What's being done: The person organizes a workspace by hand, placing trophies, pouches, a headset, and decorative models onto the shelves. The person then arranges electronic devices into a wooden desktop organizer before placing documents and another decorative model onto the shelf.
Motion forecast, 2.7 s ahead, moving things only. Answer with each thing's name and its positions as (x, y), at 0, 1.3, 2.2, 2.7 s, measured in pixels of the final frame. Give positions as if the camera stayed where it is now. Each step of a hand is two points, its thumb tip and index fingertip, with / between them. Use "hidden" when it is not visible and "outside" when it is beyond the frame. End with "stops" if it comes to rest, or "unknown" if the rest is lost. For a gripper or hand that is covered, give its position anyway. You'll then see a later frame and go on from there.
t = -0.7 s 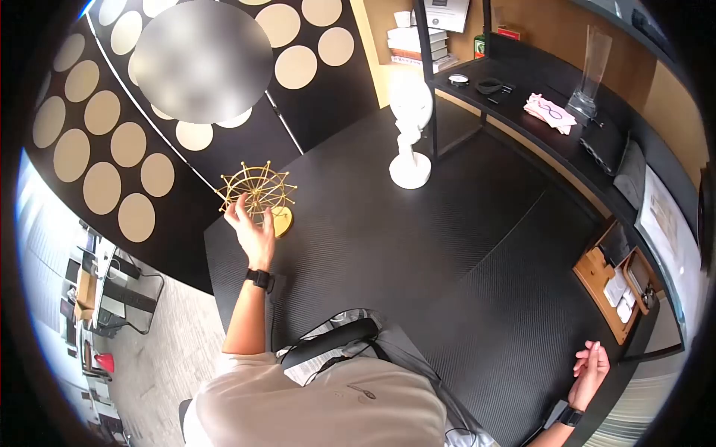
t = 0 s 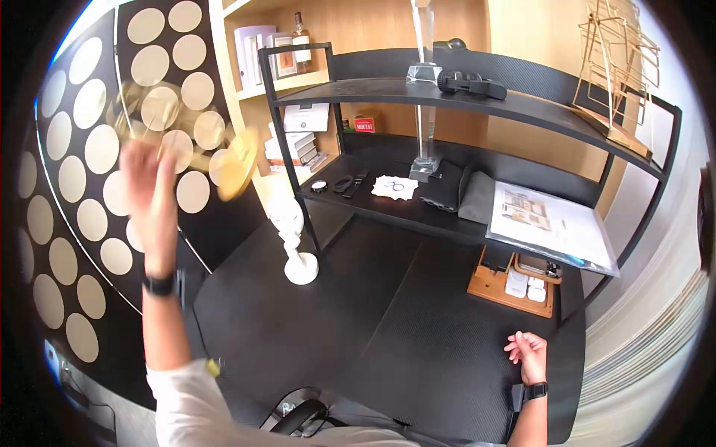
gold Ferris wheel model: (179, 132) (367, 48) stops
left hand: (167, 157)/(157, 142) (376, 91)/(376, 81) (461, 215)/(446, 188) (460, 211)/(463, 173)

